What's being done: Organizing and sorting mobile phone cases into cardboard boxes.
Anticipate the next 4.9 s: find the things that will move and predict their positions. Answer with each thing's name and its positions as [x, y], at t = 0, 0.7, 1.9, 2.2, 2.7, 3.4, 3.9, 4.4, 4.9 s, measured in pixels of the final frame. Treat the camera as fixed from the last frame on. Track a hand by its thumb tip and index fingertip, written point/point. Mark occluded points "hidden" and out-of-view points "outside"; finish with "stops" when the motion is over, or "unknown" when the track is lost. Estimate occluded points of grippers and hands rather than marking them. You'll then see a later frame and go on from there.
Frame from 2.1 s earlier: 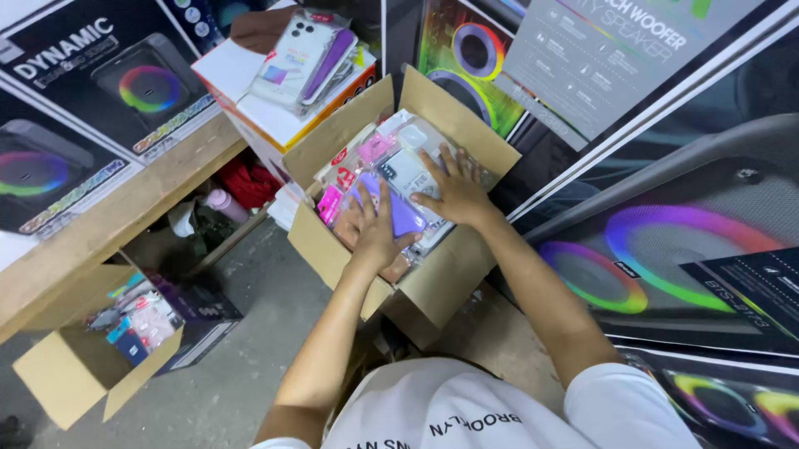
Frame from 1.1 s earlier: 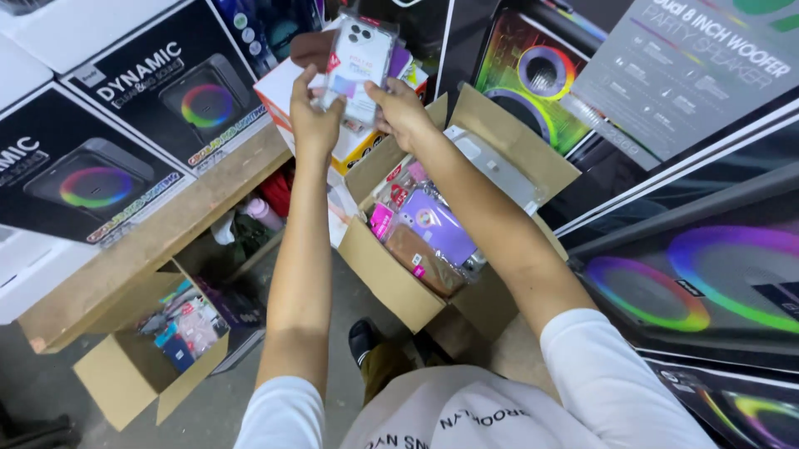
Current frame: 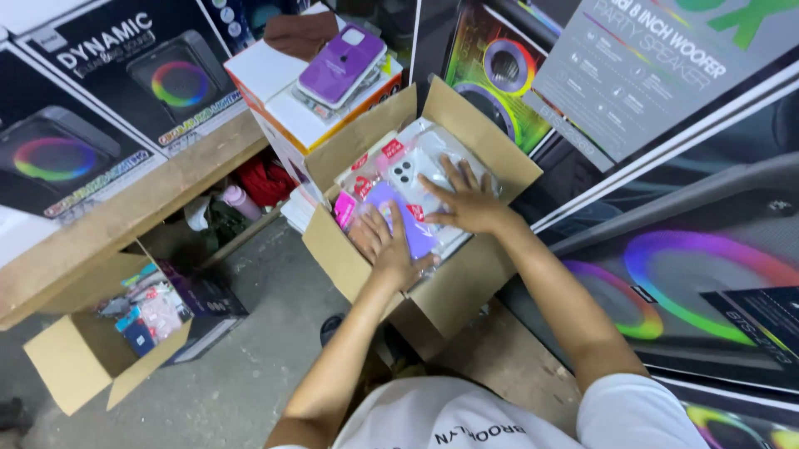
purple phone case: [341, 65] [343, 55] [389, 182] [379, 230] [385, 215] [384, 225] stops
open orange and white cardboard box: [418, 215] [418, 215] [411, 207] [416, 207] [427, 193] [421, 196] [424, 189] [434, 192] [418, 191]
left hand: [436, 261]/[390, 202] [326, 75]/[299, 52] [318, 251]/[293, 256] [324, 241]/[287, 220] [375, 218]/[339, 186] [369, 224]/[331, 197] [367, 212]/[335, 188] [370, 217]/[340, 185] [295, 154]/[277, 138]
right hand: [425, 216]/[422, 178] [356, 32]/[356, 59] [410, 214]/[408, 174] [402, 251]/[390, 208] [401, 243]/[393, 221] [443, 243]/[431, 217] [522, 261]/[527, 249] [457, 256]/[463, 233] [439, 189]/[444, 165]

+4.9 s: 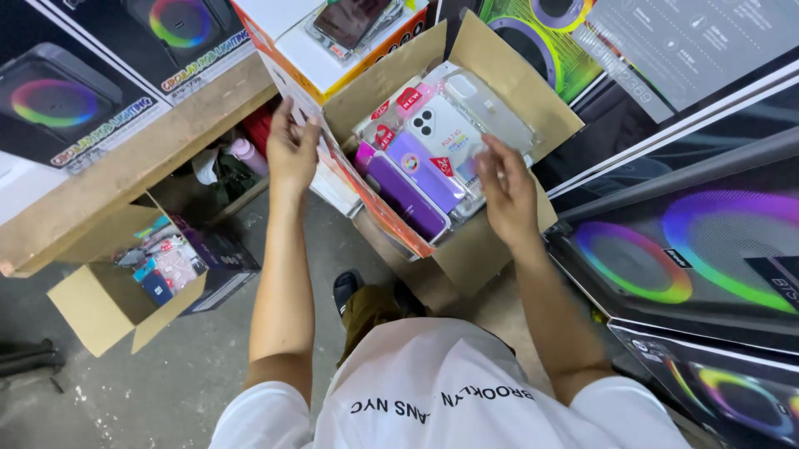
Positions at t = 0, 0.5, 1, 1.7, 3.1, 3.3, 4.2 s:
dark brown phone case: [353, 15] [363, 17] outside [436, 182] [438, 152] stops
yellow phone case: hidden hidden hidden [361, 37] outside outside [439, 106]
left hand: [312, 123]/[290, 104] [338, 36]/[333, 31] [349, 54]/outside [414, 168]/[403, 138] [365, 31]/[352, 23] [369, 28]/outside [403, 128]/[417, 102]
right hand: [482, 163]/[487, 135] [363, 7]/[351, 28] [361, 14]/outside [438, 177]/[422, 145] outside outside [414, 151]/[432, 117]

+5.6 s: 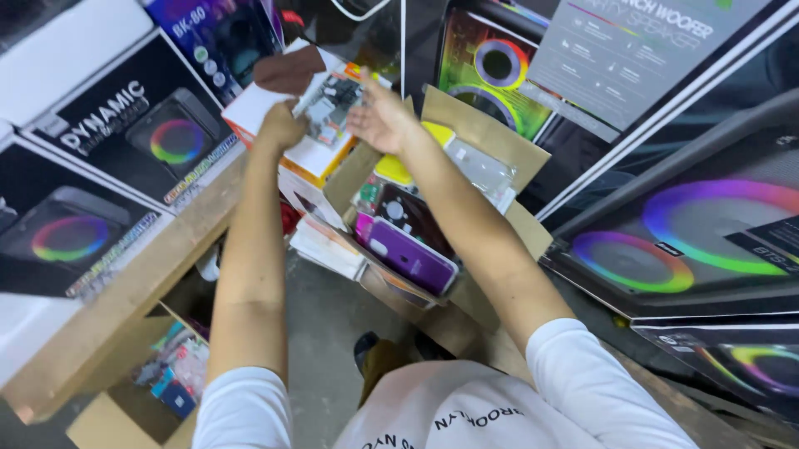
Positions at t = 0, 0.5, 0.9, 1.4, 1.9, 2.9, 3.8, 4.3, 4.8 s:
gray patterned case with orange tag: [330, 105] [336, 98] [439, 129] [453, 178] [461, 186] [435, 174] hidden hidden hidden
clear phone case with yellow label: hidden hidden [340, 110] [340, 110] [340, 110] [317, 104] [445, 188] [440, 186] [437, 193]
open orange and white cardboard box: [437, 218] [437, 218] [437, 218] [437, 218] [437, 218] [437, 218] [437, 218] [437, 218] [420, 199]
left hand: [304, 119]/[295, 103] [322, 120]/[303, 96] [423, 169]/[420, 122] [414, 227]/[435, 154] [411, 223]/[439, 169] [309, 140]/[284, 112] [420, 210]/[418, 171] [421, 207]/[420, 162] [332, 253]/[286, 240]
right hand: [366, 69]/[360, 96] [326, 86]/[343, 108] [429, 166]/[464, 127] [431, 232]/[462, 170] [438, 245]/[458, 173] [299, 92]/[316, 120] [423, 230]/[458, 185] [428, 226]/[463, 171] [538, 230]/[518, 214]

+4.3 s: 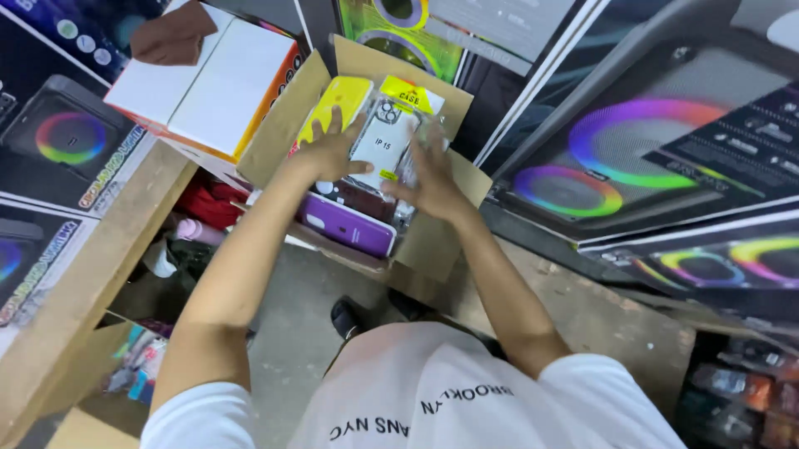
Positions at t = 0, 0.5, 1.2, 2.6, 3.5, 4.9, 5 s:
clear phone case with yellow label: [386, 142] [379, 160] stops
open orange and white cardboard box: [372, 165] [363, 160] [358, 163] [362, 148] [355, 156] [360, 147] [358, 146]
left hand: [370, 168]/[361, 116] [273, 239]/[214, 234] [345, 227]/[286, 226] [350, 223]/[294, 222] [339, 216]/[275, 221] [343, 229]/[279, 213] [338, 232]/[274, 217]
right hand: [380, 188]/[410, 121] [497, 178]/[475, 162] [393, 173]/[424, 128] [402, 173]/[428, 133] [369, 170]/[408, 121] [410, 183]/[423, 126] [417, 184]/[429, 124]

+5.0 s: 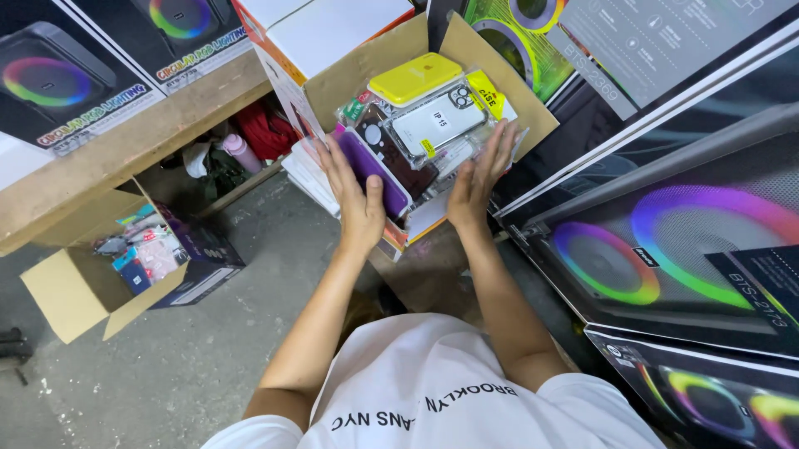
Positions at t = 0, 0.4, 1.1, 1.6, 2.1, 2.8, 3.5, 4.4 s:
open orange and white cardboard box: [422, 135] [430, 136] [553, 226] stops
bundle of packaged phone cases: [150, 256] [150, 256] [150, 256] [150, 256] [150, 256] [175, 285] [156, 280] [98, 281]
left hand: [377, 174]/[329, 136] [347, 193]/[294, 163] [118, 366]/[74, 382] [66, 350]/[76, 359] [160, 314]/[159, 326] [202, 296]/[203, 317] [187, 284]/[189, 293] [135, 294]/[138, 304]
right hand: [467, 165]/[501, 121] [516, 171]/[558, 123] [207, 254]/[205, 217] [170, 283]/[200, 266] [176, 288]/[211, 285] [204, 291]/[225, 272] [170, 283]/[218, 265] [126, 270]/[181, 259]

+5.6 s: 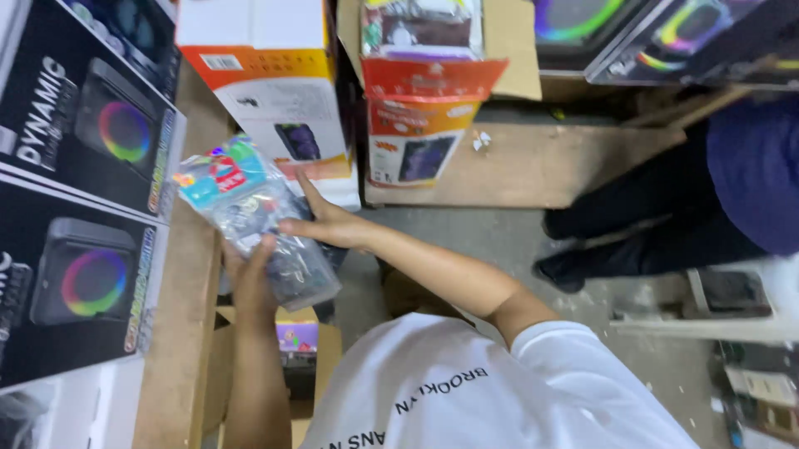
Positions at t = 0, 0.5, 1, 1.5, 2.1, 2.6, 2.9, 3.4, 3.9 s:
bundle of packaged phone cases: [260, 224] outside outside outside outside outside outside outside outside
brown cloth: hidden outside outside outside outside outside outside outside [210, 55]
left hand: [271, 234]/[222, 216] [267, 76]/[220, 39] [242, 3]/outside outside outside outside [260, 12]/outside outside [193, 11]/outside
right hand: [279, 229]/[295, 169] [230, 62]/outside outside outside outside [267, 32]/[301, 4] [266, 15]/outside outside [232, 1]/outside

